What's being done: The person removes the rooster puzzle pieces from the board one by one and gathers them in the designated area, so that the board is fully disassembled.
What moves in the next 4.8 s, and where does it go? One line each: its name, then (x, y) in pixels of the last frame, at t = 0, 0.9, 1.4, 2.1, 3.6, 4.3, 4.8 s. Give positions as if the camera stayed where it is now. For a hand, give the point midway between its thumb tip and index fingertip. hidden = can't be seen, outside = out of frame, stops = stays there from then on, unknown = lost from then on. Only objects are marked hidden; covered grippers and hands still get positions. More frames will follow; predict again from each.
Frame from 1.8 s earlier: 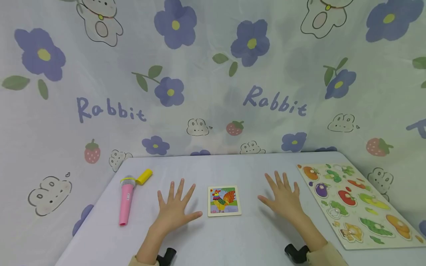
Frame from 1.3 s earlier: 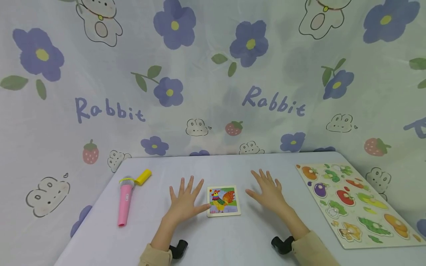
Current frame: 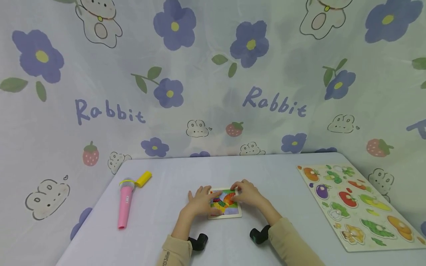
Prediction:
green and red puzzle piece: (232, 193) (232, 192) (232, 190) (233, 189) (264, 184) (273, 183) (280, 184)
right hand: (227, 197) (226, 198) (227, 195) (230, 190) (263, 182) (274, 182) (281, 184)

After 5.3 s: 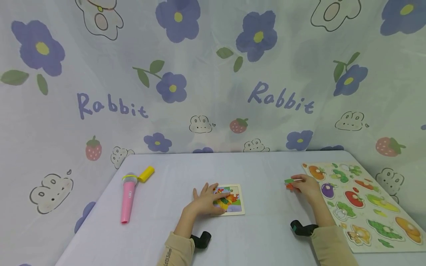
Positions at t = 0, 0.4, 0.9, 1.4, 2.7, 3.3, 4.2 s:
right hand: (291, 183) (293, 185) (294, 184) (295, 185) (269, 175) (256, 175) (244, 178)

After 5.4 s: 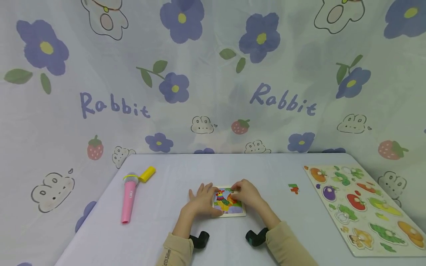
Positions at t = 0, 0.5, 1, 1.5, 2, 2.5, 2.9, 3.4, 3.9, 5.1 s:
light blue and green puzzle piece: (227, 193) (228, 192) (228, 191) (231, 185) (237, 185) (244, 183) (248, 183) (256, 181) (263, 180) (276, 177)
right hand: (227, 196) (226, 193) (226, 191) (230, 186) (238, 185) (245, 182) (249, 182) (257, 181) (265, 177) (279, 175)

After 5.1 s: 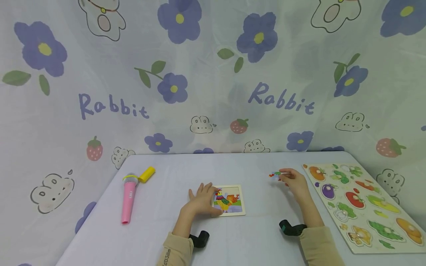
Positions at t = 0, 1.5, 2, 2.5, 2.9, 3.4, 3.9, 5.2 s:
light blue and green puzzle piece: (275, 176) (280, 187) stops
right hand: (278, 174) (283, 186) (284, 186) (285, 183) (279, 174) (265, 175) (258, 177) (230, 184)

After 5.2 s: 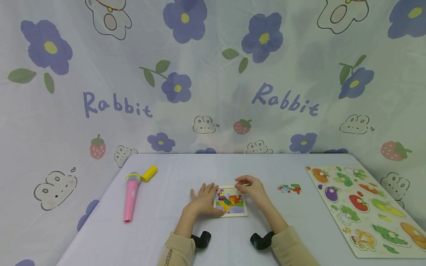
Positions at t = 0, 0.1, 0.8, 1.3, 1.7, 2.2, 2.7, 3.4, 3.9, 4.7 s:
rooster head puzzle piece: (221, 193) (221, 193) (221, 193) (221, 192) (221, 190) (223, 185) (240, 178) (254, 177) (265, 175) (271, 184)
right hand: (233, 185) (231, 186) (222, 193) (220, 198) (217, 192) (221, 187) (238, 180) (253, 176) (267, 173) (272, 185)

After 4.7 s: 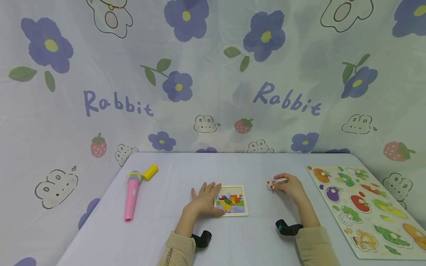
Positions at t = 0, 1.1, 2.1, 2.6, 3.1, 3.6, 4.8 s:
orange rooster tail puzzle piece: (239, 200) (239, 200) (239, 200) (239, 200) (239, 200) (238, 199) (245, 189)
right hand: (273, 184) (273, 187) (253, 185) (245, 188) (239, 196) (237, 202) (245, 189)

